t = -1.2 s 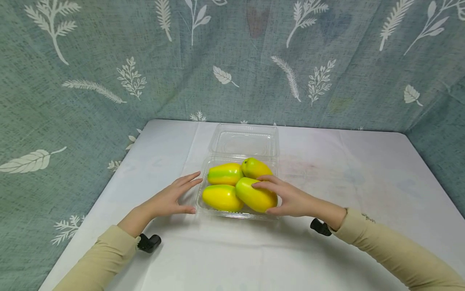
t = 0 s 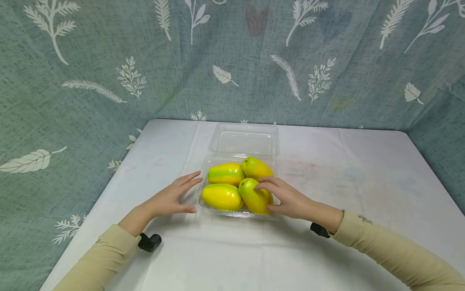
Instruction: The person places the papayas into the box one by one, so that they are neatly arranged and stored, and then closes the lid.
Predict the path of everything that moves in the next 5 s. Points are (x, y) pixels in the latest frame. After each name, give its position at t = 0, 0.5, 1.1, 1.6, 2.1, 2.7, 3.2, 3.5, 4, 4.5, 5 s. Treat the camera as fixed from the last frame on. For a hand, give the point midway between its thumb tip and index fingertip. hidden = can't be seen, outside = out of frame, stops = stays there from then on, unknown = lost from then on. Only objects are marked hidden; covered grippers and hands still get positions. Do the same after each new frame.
yellow-green papaya: (256, 196) (275, 196) stops
clear plastic clamshell box: (240, 173) (240, 173) (240, 173) (240, 173) (241, 173) (240, 173) (252, 166) (255, 165) (256, 164) (256, 168) (257, 176)
right hand: (252, 199) (261, 168) (270, 139) (269, 144) (268, 148) (269, 141) (278, 136) (283, 131) (289, 117) (296, 123) (301, 155)

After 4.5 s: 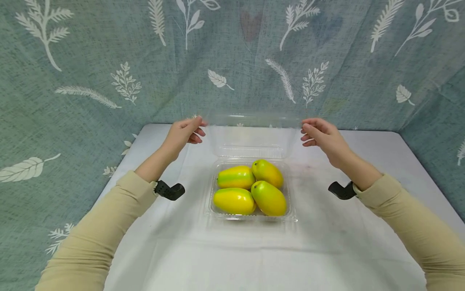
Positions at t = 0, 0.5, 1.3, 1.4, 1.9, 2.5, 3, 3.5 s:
clear plastic clamshell box: (252, 171) (253, 180) (255, 186) stops
left hand: (196, 123) (195, 150) (202, 193) (203, 196) (206, 205) (205, 208) (208, 210) (208, 207)
right hand: (291, 126) (297, 158) (293, 195) (293, 198) (290, 207) (290, 210) (283, 209) (284, 208)

